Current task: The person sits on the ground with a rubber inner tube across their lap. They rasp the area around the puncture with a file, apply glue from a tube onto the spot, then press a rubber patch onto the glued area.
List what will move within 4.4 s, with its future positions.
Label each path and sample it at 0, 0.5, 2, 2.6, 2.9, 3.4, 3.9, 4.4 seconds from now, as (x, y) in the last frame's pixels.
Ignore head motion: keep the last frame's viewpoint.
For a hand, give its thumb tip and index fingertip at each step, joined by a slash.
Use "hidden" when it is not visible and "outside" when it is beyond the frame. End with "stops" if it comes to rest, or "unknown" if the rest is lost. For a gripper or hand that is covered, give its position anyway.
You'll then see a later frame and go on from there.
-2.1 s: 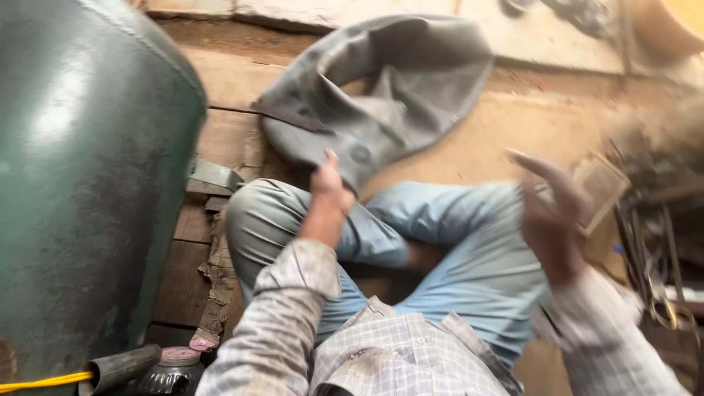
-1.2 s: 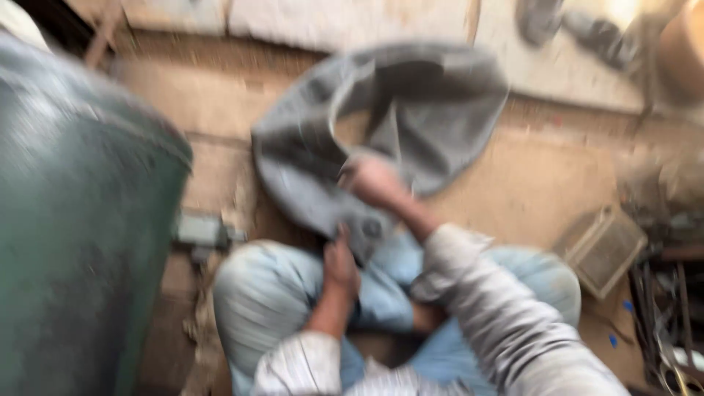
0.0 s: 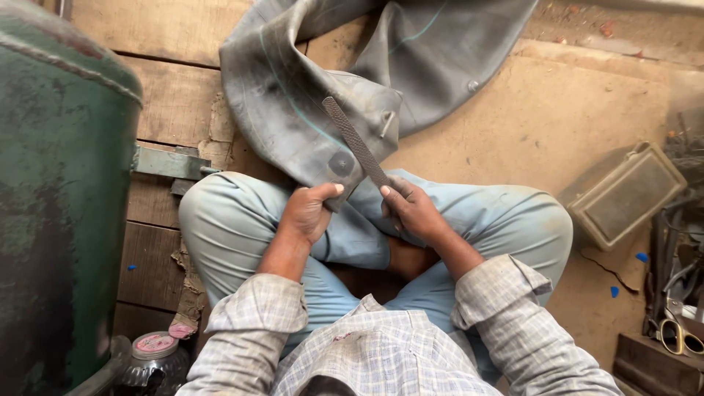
gray rubber inner tube: (354, 90) (326, 97) (337, 86) (338, 90) (333, 87) stops
long metal file: (359, 147) (358, 154) (351, 151) (341, 136) (365, 164) (393, 174) (380, 104) (376, 95)
left hand: (338, 187)/(342, 178) (321, 184)/(321, 163) (340, 182)/(343, 184) (339, 185)/(341, 181) (339, 186)/(341, 186) (343, 188)/(340, 190) (342, 186)/(341, 188) (342, 185)/(348, 168)
right hand: (383, 190)/(375, 180) (378, 206)/(375, 183) (377, 200)/(377, 170) (359, 188)/(365, 159) (382, 219)/(388, 190) (410, 231)/(413, 208) (360, 162)/(363, 156) (355, 155)/(362, 151)

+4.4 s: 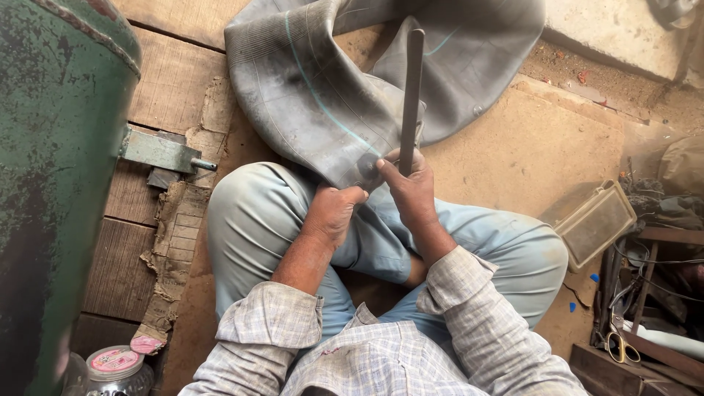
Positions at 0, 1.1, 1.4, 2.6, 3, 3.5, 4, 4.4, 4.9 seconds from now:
long metal file: (411, 103) (410, 101) (420, 95) (508, 166) (502, 180) (500, 179) (501, 180) (498, 176) (439, 211)
left hand: (365, 195)/(369, 176) (365, 194)/(368, 176) (365, 193)/(368, 183) (344, 159)/(362, 165) stops
right hand: (379, 163)/(387, 160) (377, 161)/(387, 158) (395, 161)/(396, 164) (430, 159)/(414, 155) (414, 169)/(404, 161) (416, 168)/(405, 162) (418, 167)/(406, 160) (413, 167)/(402, 161) (379, 187)/(373, 176)

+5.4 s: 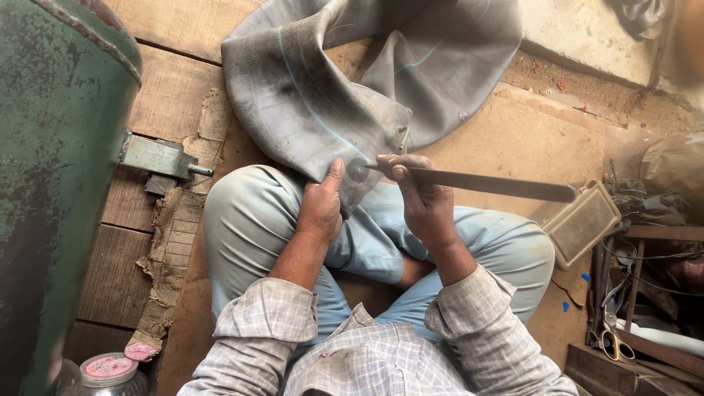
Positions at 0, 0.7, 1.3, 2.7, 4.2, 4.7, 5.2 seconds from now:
long metal file: (473, 181) (458, 176) (458, 164) (406, 207) (437, 223) (466, 211) (454, 209)
right hand: (398, 170)/(390, 164) (388, 169)/(382, 164) (383, 164)/(375, 158) (360, 185)/(360, 173) (376, 190)/(378, 180) (395, 180)/(395, 169) (386, 190)/(385, 177)

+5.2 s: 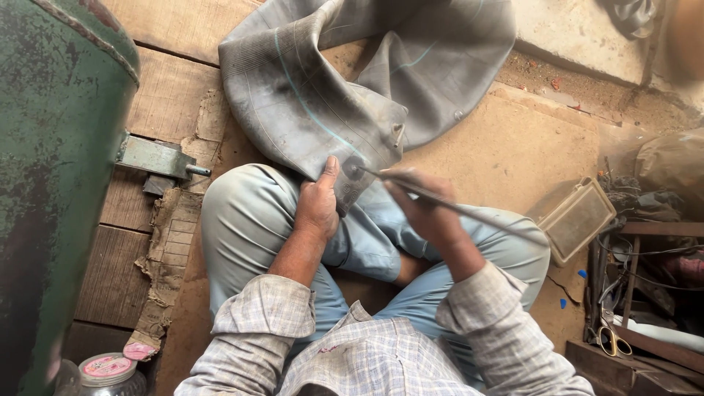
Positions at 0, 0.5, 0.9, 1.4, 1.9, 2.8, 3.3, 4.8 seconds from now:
gray rubber inner tube: (352, 93) (356, 91) (368, 102) (386, 92) (407, 94) (388, 90) (361, 93) (360, 89)
long metal file: (453, 207) (442, 131) (416, 108) stops
yellowish plastic box with hinged lid: (571, 220) (571, 220) (571, 220) (620, 233) (610, 240) (580, 228) stops
thin bent metal pick: hidden hidden hidden hidden hidden hidden (632, 200) (406, 165)
left hand: (331, 158)/(345, 160) (330, 157)/(342, 157) (330, 163)/(344, 165) (352, 157)/(358, 156) (359, 155)/(361, 154) (348, 151)/(355, 152) (328, 155)/(340, 154) (331, 154)/(341, 152)
right hand: (385, 187)/(384, 175) (441, 154)/(435, 149) (452, 156)/(457, 142) (556, 231)/(619, 241) (688, 295)/outside (591, 242)/(590, 245) (618, 212)/(665, 185) (377, 166)/(375, 160)

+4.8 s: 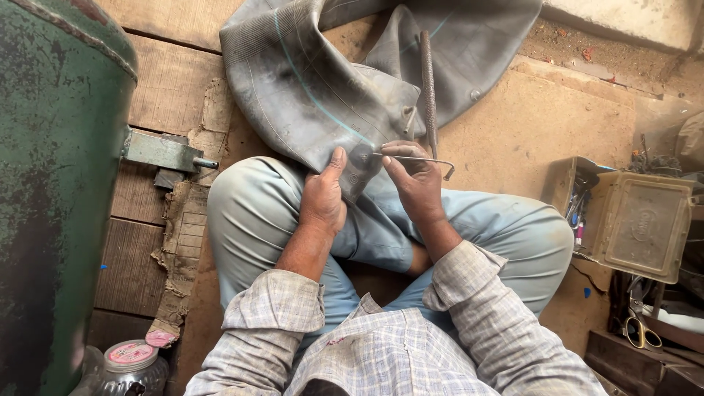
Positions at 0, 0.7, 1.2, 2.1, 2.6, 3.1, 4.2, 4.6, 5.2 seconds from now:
thin bent metal pick: (416, 158) (413, 158) (411, 159) (410, 159) (410, 159) (403, 158) (405, 159) (399, 161) (406, 158)
right hand: (385, 160)/(384, 154) (382, 158)/(382, 154) (380, 159)/(380, 157) (377, 159)/(377, 155) (376, 159)/(377, 156) (369, 157)/(370, 153) (371, 159)/(372, 154) (369, 158)/(368, 154) (375, 157)/(374, 155)

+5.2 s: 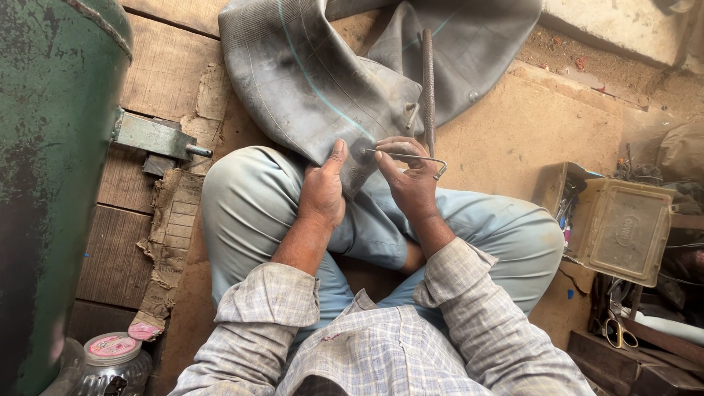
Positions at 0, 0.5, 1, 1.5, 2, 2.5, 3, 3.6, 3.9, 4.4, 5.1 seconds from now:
thin bent metal pick: (409, 156) (414, 155) (406, 165) (419, 156) (418, 159) (415, 157) (411, 164) (427, 165) (425, 162) (421, 154) (418, 157)
left hand: (338, 142)/(349, 141) (338, 143)/(349, 141) (339, 143)/(351, 142) (339, 142)/(352, 141) (339, 142)/(352, 142) (340, 143)/(353, 143) (343, 147)/(354, 144) (360, 152)/(366, 146) (349, 147)/(358, 142) stops
right hand: (378, 154)/(378, 152) (382, 155)/(381, 149) (375, 159)/(375, 155) (387, 154)/(385, 151) (387, 155)/(388, 150) (383, 155)/(383, 154) (381, 159)/(383, 154) (394, 160)/(394, 156) (395, 159)/(395, 154) (388, 155)/(387, 153) (386, 156)/(386, 155)

